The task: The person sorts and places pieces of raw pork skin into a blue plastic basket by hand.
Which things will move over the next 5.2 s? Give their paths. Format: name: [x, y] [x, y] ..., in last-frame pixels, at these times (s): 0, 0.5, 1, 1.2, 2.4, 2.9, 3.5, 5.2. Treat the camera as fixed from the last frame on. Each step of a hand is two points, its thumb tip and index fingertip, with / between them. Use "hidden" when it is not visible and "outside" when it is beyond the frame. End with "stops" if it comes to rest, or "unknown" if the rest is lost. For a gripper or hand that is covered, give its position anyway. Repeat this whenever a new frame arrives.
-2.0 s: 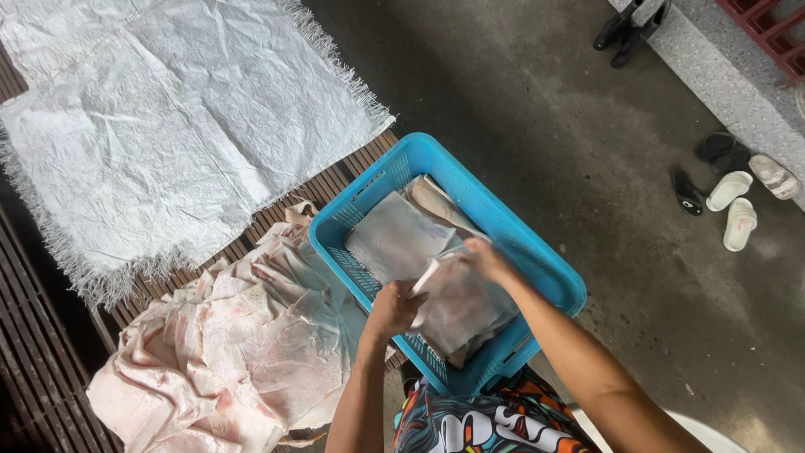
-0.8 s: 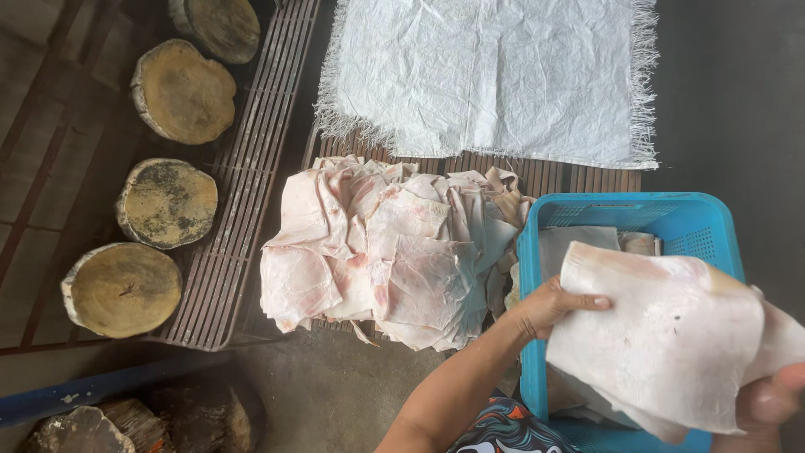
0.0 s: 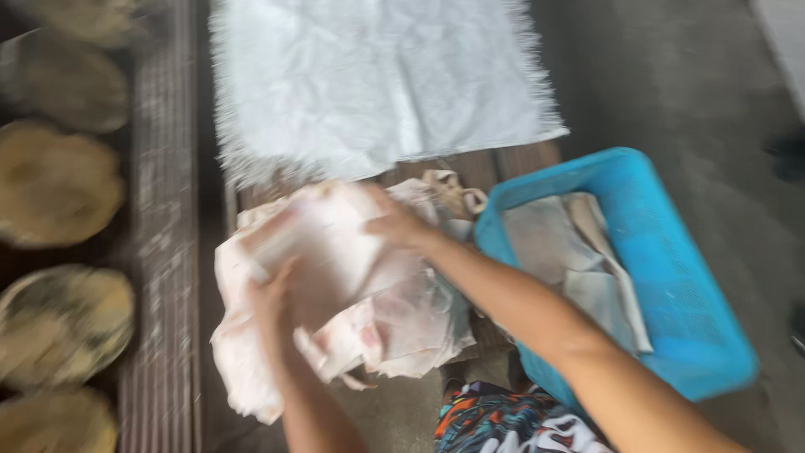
pale rectangular pork skin piece: [597, 306] [597, 306] [629, 331] [634, 328] [641, 258] [538, 244] [610, 252] [411, 247]
pink-tinged pork skin piece: hidden hidden hidden hidden [589, 359] [567, 319] [648, 277] [359, 273]
left hand: [293, 262]/[287, 262] [306, 271]/[296, 266] [545, 259]/[542, 251] [571, 267]/[568, 260] [589, 286]/[589, 271] [514, 262]/[512, 239] [603, 298]/[611, 280] [312, 298]/[305, 287]
right hand: [365, 229]/[357, 187] [358, 288]/[345, 253] [586, 326]/[571, 321] [580, 327]/[575, 324] [580, 324]/[581, 321] [565, 289]/[554, 282] [667, 222]/[655, 213] [389, 285]/[386, 245]

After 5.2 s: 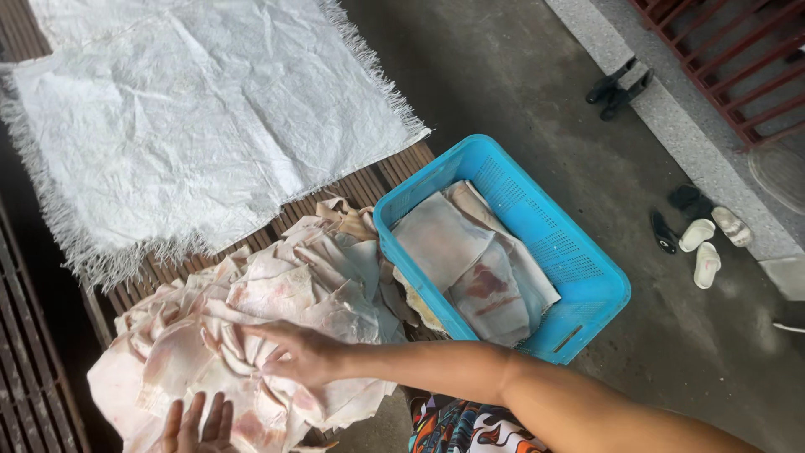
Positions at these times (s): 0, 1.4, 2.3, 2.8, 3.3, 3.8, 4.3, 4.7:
smooth pinkish pork skin sheet: [440, 239] [466, 213] [392, 271] [385, 284] [420, 261] [349, 271] outside hidden
square white pork skin sheet: hidden hidden [430, 234] [462, 222] [425, 259] [348, 282] outside [213, 428]
left hand: [189, 424]/[179, 414] [432, 238]/[441, 228] [373, 280]/[376, 274] [367, 284]/[376, 274] [366, 271]/[390, 245] [326, 286]/[309, 262] outside unknown
right hand: [267, 370]/[247, 330] [504, 217]/[479, 211] [421, 226]/[436, 210] [474, 214]/[453, 201] [444, 235]/[434, 226] [371, 240]/[352, 232] [211, 445]/[185, 408] [250, 412]/[221, 380]

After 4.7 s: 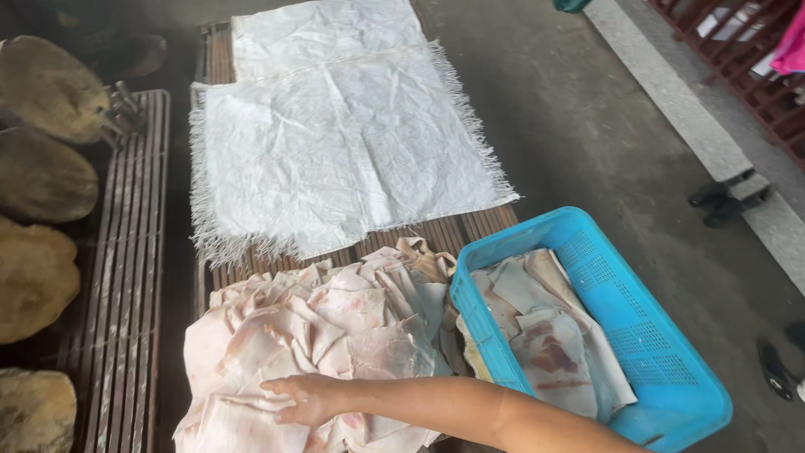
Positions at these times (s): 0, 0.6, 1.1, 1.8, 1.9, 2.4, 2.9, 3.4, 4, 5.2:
square white pork skin sheet: [249, 425] hidden hidden hidden hidden [260, 439] stops
red-streaked pork skin piece: [553, 359] [553, 359] [549, 343] [547, 337] [549, 330] [549, 329] [579, 315] [530, 281] [487, 315] [440, 320]
rounded pink pork skin piece: hidden hidden hidden hidden hidden hidden hidden [582, 356] [570, 332] [442, 324]
right hand: [281, 423]/[267, 383] [562, 297]/[561, 289] [551, 359]/[572, 341] [559, 342]/[559, 339] [557, 336]/[565, 329] [552, 339]/[572, 326] [584, 321]/[570, 315] [575, 289]/[559, 292] [558, 330]/[559, 320] [476, 305]/[461, 295]

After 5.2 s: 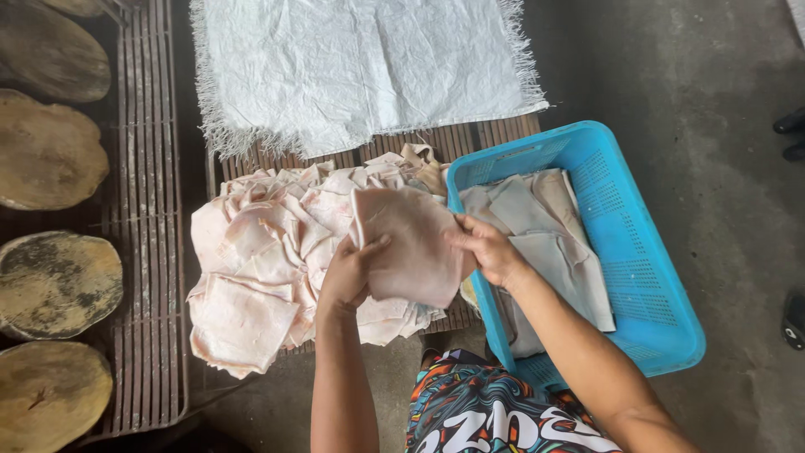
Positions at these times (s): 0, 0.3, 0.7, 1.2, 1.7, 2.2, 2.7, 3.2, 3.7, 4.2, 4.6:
red-streaked pork skin piece: [400, 245] [347, 274] hidden hidden hidden hidden hidden hidden hidden hidden hidden
rounded pink pork skin piece: [410, 247] [353, 279] [364, 276] stops
small rectangular pork skin piece: [543, 267] [543, 267] [543, 267] [543, 272] [567, 238] [567, 241] [545, 241] [544, 251] [521, 213] [355, 253] [217, 317]
long pale pork skin piece: hidden hidden hidden hidden [579, 316] [579, 316] [564, 287] [593, 233] [525, 205] [372, 249] [238, 321]
left hand: [389, 240]/[389, 223] [324, 279]/[316, 267] [364, 247]/[362, 234] [510, 255]/[512, 247] [554, 251]/[553, 250] [555, 245]/[555, 244] [526, 232]/[538, 232] [522, 225]/[551, 229] [518, 223]/[525, 214] [325, 225]/[332, 211] [168, 311]/[174, 295]
right hand: [448, 233]/[437, 220] [392, 275]/[397, 249] [439, 259]/[434, 248] [540, 287]/[560, 280] [567, 245]/[556, 238] [569, 255]/[563, 245] [545, 270]/[575, 262] [605, 240]/[590, 235] [543, 242]/[541, 190] [413, 285]/[402, 277] [291, 328]/[277, 316]

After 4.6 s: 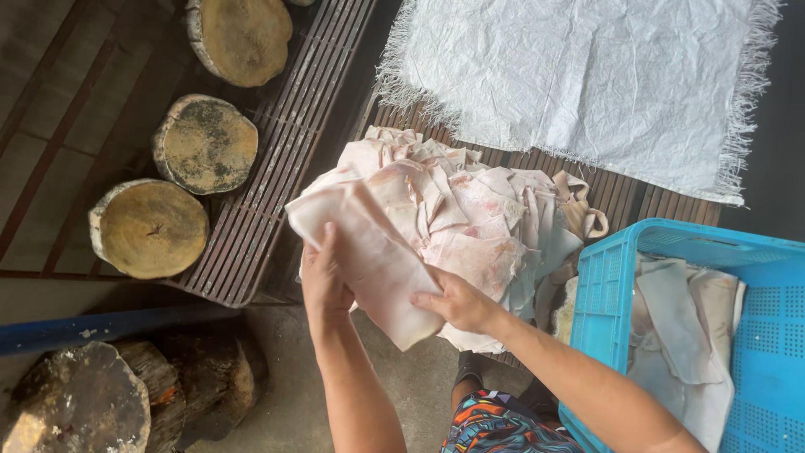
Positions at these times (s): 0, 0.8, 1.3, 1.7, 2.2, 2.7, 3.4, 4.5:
narrow pale pork skin piece: [679, 321] [679, 321] [667, 314] [664, 315] [671, 328] [737, 356] [714, 313] [523, 216]
tapered white pork skin piece: hidden [658, 426] [658, 426] [658, 426] [658, 426] [658, 426] [722, 337] [537, 221]
left hand: [333, 224]/[336, 213] [443, 226]/[437, 214] [617, 303]/[616, 296] [665, 308]/[659, 300] [664, 331]/[645, 318] [737, 374]/[719, 347] [733, 352]/[731, 314] [503, 199]/[498, 177]
right hand: [413, 296]/[401, 278] [549, 284]/[541, 271] [659, 326]/[701, 319] [667, 330]/[703, 315] [674, 337]/[690, 335] [712, 325]/[699, 323] [704, 311]/[695, 307] [572, 249]/[560, 211]

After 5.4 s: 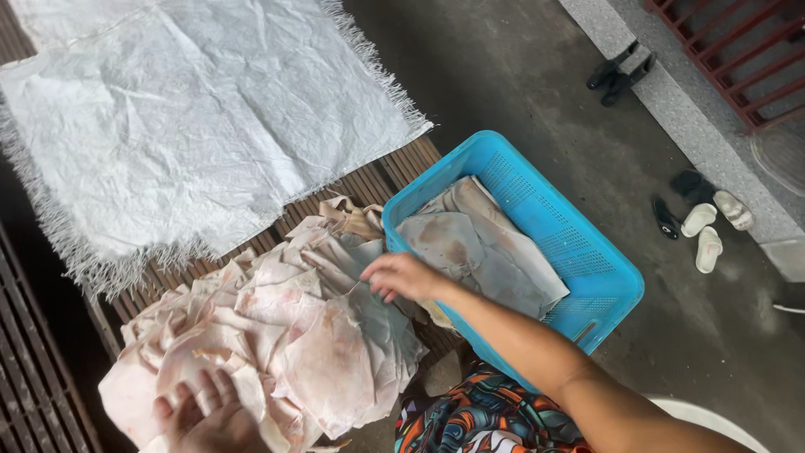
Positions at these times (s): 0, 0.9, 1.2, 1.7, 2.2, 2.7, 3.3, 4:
brown-stained rounded pork skin piece: [440, 242] [452, 247] [507, 220] [506, 192] [541, 210] [554, 240] [458, 195] [87, 421]
greyish-pink pork skin piece: [506, 283] [506, 283] [506, 283] [500, 295] [500, 306] [556, 256] [488, 230] [182, 379]
left hand: [156, 405]/[173, 389] [417, 256]/[413, 251] [469, 236]/[478, 239] [458, 212]/[447, 202] [491, 220]/[485, 213] [534, 221]/[509, 208] [463, 214]/[454, 201] [154, 402]/[140, 409]
right hand: [378, 278]/[368, 279] [442, 258]/[456, 262] [489, 243]/[474, 246] [494, 278]/[509, 250] [499, 276]/[502, 276] [563, 227]/[536, 231] [492, 194]/[476, 178] [129, 367]/[88, 370]

